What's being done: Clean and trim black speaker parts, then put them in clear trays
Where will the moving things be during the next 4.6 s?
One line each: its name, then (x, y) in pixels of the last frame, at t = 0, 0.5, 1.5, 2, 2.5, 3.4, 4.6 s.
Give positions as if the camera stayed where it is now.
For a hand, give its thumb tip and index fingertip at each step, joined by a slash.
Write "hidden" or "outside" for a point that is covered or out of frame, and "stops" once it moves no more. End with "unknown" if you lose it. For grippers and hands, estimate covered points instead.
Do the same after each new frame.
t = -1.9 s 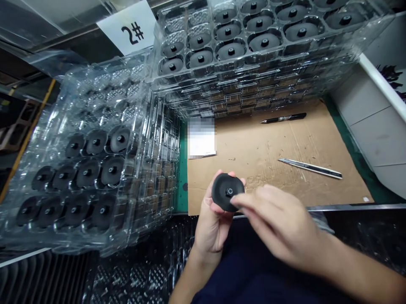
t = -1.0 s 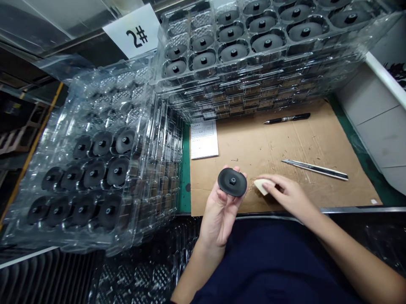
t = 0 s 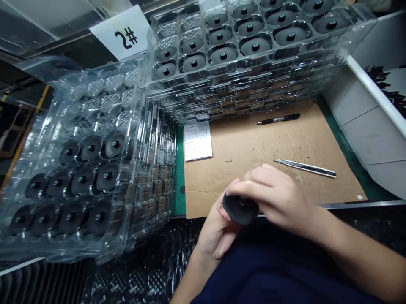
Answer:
black oval speaker part: (230, 199) (237, 209) (231, 203) (236, 208) (240, 224) (247, 198) (180, 37)
cream wedge sponge: (261, 186) (265, 186) (218, 217) (238, 191) (238, 184) (238, 177) (238, 177)
right hand: (248, 192)/(231, 191) (268, 186)/(260, 182) (236, 232)/(217, 221) (252, 209)/(236, 197) (237, 207)/(220, 205) (263, 199)/(253, 195) (218, 158)/(226, 163)

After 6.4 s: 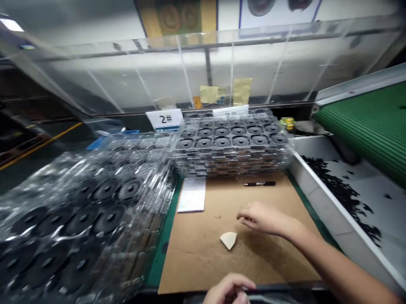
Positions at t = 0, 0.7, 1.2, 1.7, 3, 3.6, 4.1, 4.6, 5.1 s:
black oval speaker part: hidden hidden (274, 253) (226, 261) (216, 258) (223, 258) (229, 257) (220, 239) (219, 244)
cream wedge sponge: (228, 240) (228, 240) (228, 240) (228, 240) (203, 236) (222, 239) (216, 233) (242, 244) (212, 227)

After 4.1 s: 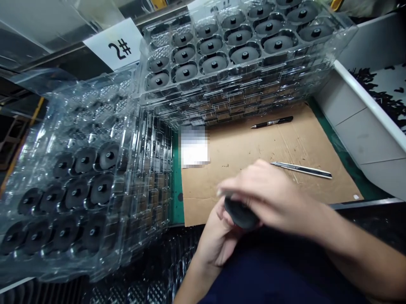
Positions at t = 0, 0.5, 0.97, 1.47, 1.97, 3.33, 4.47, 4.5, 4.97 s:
black oval speaker part: (241, 210) (227, 192) (228, 198) (224, 205) hidden (231, 223) (227, 205) (227, 204) (225, 214)
cream wedge sponge: (221, 192) (253, 189) (216, 186) (234, 220) (225, 192) (210, 203) (205, 211) (212, 218) (225, 186)
left hand: (234, 209)/(239, 186) (213, 195)/(219, 175) (224, 202)/(218, 181) (227, 212)/(217, 183) unknown
right hand: (243, 197)/(226, 193) (254, 189)/(246, 185) (226, 199)/(214, 197) (240, 215)/(225, 209) (232, 202)/(218, 201) (232, 204)/(213, 203) (230, 225)/(209, 211) (234, 228)/(213, 216) (244, 186)/(225, 187)

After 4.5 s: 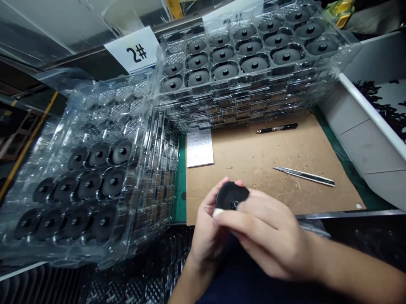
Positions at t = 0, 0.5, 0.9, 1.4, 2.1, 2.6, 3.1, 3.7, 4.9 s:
black oval speaker part: (233, 200) (230, 210) (227, 208) (226, 200) (227, 201) (225, 197) (228, 199) (231, 209) (224, 202)
cream wedge sponge: (218, 213) (230, 184) (261, 208) (233, 199) (236, 193) (265, 190) (214, 208) (251, 186) (254, 185)
silver and black utility knife: (305, 176) (305, 176) (305, 176) (305, 176) (305, 176) (305, 176) (305, 176) (305, 176) (264, 210)
left hand: (232, 211)/(228, 179) (212, 209)/(227, 183) (208, 210)/(226, 187) (216, 214)/(217, 186) (223, 214)/(216, 185) (225, 206)/(217, 182) (224, 206)/(222, 184) (208, 209)/(227, 189) (242, 211)/(202, 193)
right hand: (239, 222)/(221, 209) (250, 184)/(231, 184) (259, 201)/(253, 199) (251, 212)/(233, 199) (248, 207)/(231, 197) (263, 196)/(254, 182) (234, 221)/(215, 210) (256, 188)/(251, 179) (264, 217)/(251, 205)

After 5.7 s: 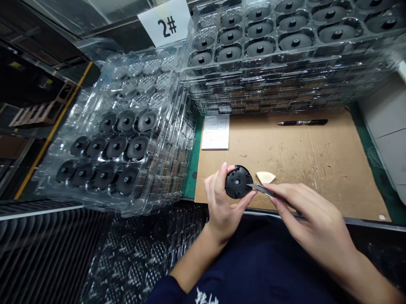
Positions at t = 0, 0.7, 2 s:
black oval speaker part: (239, 182) (240, 181) outside
silver and black utility knife: (277, 197) (292, 186) (285, 169)
right hand: (276, 202)/(265, 187) (290, 190)/(283, 178) outside

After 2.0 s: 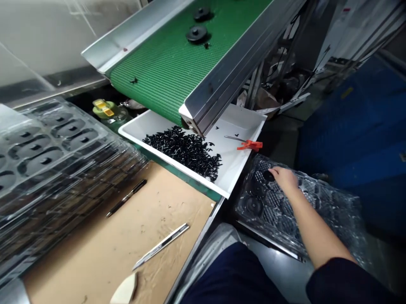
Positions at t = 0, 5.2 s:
black oval speaker part: (197, 34) (111, 260)
right hand: (266, 172)/(267, 171) (99, 298)/(53, 282)

